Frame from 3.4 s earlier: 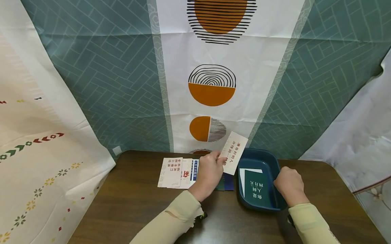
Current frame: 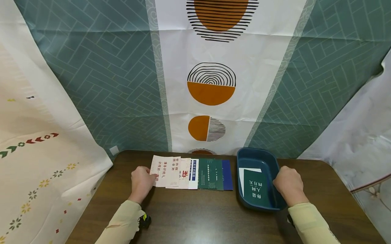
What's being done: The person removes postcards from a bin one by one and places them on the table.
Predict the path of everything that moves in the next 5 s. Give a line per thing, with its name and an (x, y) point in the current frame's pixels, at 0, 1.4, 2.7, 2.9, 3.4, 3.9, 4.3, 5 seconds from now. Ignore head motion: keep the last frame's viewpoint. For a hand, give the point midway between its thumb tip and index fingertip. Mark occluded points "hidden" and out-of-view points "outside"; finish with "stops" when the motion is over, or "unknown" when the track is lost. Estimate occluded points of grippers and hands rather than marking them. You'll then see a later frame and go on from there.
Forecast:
green postcard with white text: (256, 188) (256, 188) (256, 188) (256, 188) (261, 180) (261, 180) (261, 180) (263, 183)
left hand: (152, 175) (214, 154) (259, 184) (260, 186) (258, 187) (253, 188) (253, 185) (255, 189)

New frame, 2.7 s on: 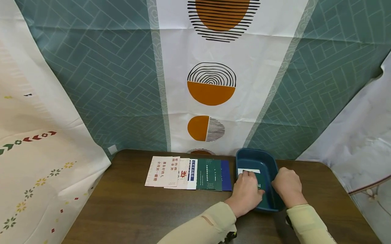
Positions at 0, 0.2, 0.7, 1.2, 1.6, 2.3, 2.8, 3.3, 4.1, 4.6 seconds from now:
green postcard with white text: (261, 184) (261, 184) (260, 181) (261, 181) (261, 181) (262, 184) (261, 185) (256, 176) (223, 157) (206, 151)
left hand: (257, 185) (259, 187) (256, 188) (252, 189) (252, 186) (254, 190) (253, 185) (245, 174) (211, 156) (194, 152)

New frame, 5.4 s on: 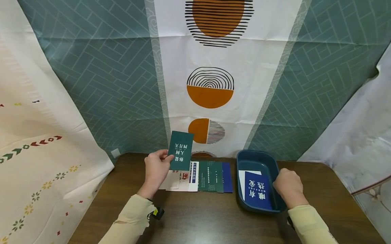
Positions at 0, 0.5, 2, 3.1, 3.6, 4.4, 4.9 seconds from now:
green postcard with white text: (180, 150) (167, 156) (158, 171) stops
left hand: (169, 154) (155, 158) (146, 172) (146, 175) (146, 175) (152, 159) (176, 155)

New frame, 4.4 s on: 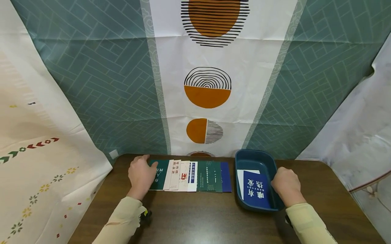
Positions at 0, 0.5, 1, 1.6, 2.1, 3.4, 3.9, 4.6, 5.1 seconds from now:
blue postcard reading 唯有热爱: (256, 189) (256, 189) (256, 189) (256, 189) (256, 189) (262, 185) (262, 185) (260, 183) (254, 173)
left hand: (151, 159) (174, 155) (201, 157) (233, 165) (255, 175) (257, 188) (254, 188) (252, 187) (243, 177)

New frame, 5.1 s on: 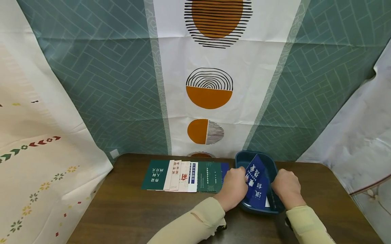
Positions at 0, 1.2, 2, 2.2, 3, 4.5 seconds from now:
blue postcard reading 唯有热爱: (255, 174) (168, 153) (148, 165) (148, 169) (151, 174) (150, 175)
left hand: (244, 178) (158, 156) (138, 169) (138, 173) (140, 179) (201, 154)

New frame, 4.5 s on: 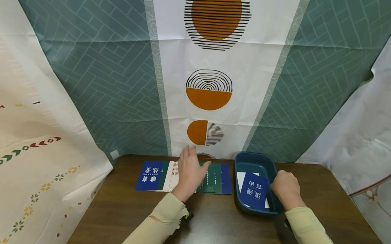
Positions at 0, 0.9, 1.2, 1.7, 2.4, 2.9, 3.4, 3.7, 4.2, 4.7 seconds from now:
blue postcard reading 浪漫自由: (254, 190) (254, 190) (254, 190) (262, 185) (261, 185) (261, 185) (260, 184) (256, 180) (217, 149) (172, 147)
left hand: (200, 154) (247, 171) (257, 177) (260, 186) (255, 193) (251, 188) (252, 187) (248, 180) (210, 150) (163, 150)

